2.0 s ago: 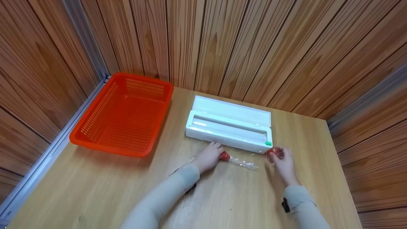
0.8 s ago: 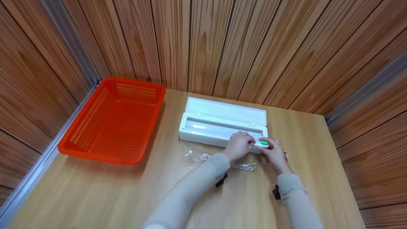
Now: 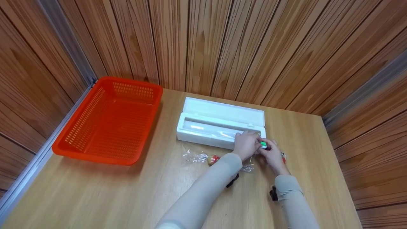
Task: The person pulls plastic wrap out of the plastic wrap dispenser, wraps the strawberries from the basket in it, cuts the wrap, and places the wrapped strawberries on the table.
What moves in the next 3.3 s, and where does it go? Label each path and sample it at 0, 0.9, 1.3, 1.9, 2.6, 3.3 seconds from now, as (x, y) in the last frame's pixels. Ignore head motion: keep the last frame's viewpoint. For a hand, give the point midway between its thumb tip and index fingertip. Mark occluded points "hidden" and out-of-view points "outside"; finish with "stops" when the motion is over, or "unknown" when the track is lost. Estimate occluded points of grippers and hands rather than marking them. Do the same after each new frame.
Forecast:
green slide cutter: (263, 144) (260, 143) (260, 143) (253, 142) hidden hidden
left hand: (264, 143) (263, 143) (264, 141) (258, 139) (255, 142) (229, 134)

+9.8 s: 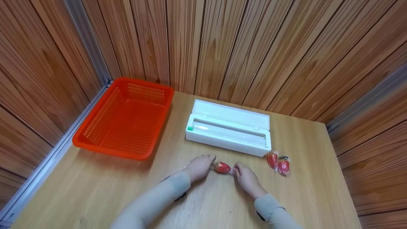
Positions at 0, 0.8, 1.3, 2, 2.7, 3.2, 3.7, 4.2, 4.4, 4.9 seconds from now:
red strawberry in plastic wrap: (222, 167) (220, 164) (225, 162) (225, 162) (222, 156) (226, 159) (229, 162) (227, 161) (227, 162) (230, 164)
left hand: (218, 159) (216, 161) (216, 158) (225, 159) (223, 154) (225, 156) (228, 162) (229, 162) (230, 165) (233, 166)
right hand: (236, 170) (223, 164) (227, 161) (227, 161) (235, 161) (234, 160) (238, 158) (237, 162) stops

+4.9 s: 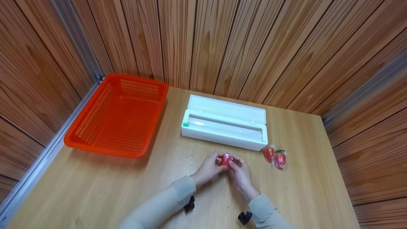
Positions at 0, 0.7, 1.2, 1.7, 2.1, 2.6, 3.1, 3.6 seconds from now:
red strawberry in plastic wrap: (226, 160) (226, 163) (252, 169) (288, 174) (296, 172) (296, 167) (296, 167) hidden
left hand: (230, 161) (233, 164) (258, 170) (287, 175) (298, 175) (302, 177) (301, 177) unknown
right hand: (233, 158) (238, 162) (264, 168) (302, 172) (309, 166) (305, 164) (304, 163) unknown

